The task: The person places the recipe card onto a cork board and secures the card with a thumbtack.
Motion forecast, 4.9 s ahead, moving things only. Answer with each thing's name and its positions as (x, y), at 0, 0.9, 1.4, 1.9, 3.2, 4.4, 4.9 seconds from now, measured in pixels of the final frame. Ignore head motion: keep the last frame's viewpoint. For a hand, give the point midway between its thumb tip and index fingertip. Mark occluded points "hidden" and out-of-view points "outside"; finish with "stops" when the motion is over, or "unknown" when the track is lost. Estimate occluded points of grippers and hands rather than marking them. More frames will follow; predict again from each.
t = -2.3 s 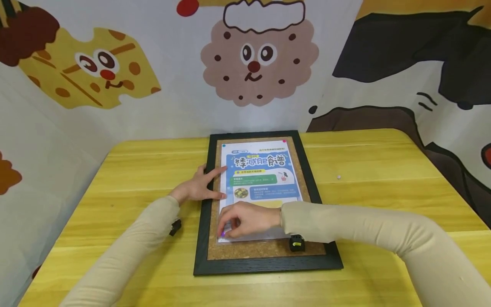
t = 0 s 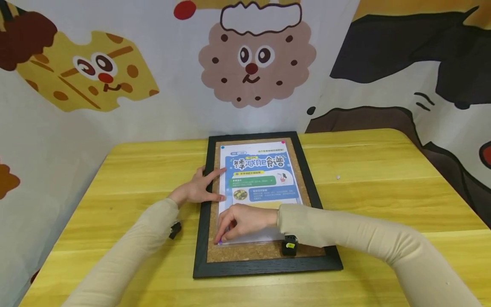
right hand: (219, 243) (220, 243) (220, 243) (221, 243) (258, 209) (319, 180) (335, 177)

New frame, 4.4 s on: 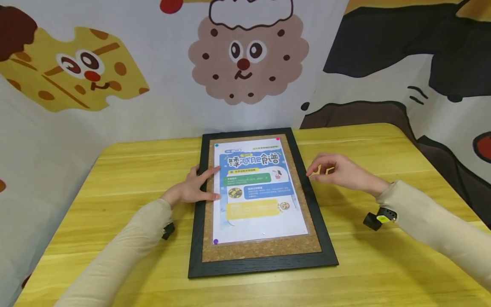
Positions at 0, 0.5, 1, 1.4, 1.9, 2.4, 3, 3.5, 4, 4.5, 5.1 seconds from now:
white thumbtack: hidden hidden (333, 172) (332, 174) (333, 174) (325, 176) (320, 180) (316, 182) (314, 186) (310, 194) (304, 209)
right hand: (313, 177) (330, 174) (336, 171) (333, 172) (333, 174) (326, 174) (320, 179) (317, 183) (314, 190) (311, 197) (305, 212)

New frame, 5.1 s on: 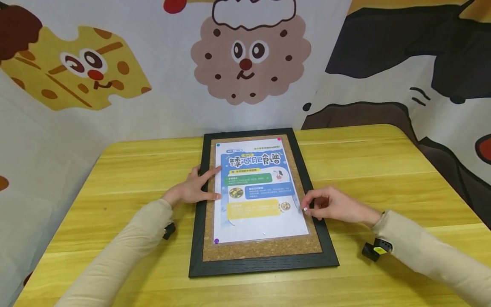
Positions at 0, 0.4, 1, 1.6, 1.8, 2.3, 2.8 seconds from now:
white thumbtack: (305, 209) (304, 220) (306, 229) stops
right hand: (306, 213) (305, 224) (306, 233) stops

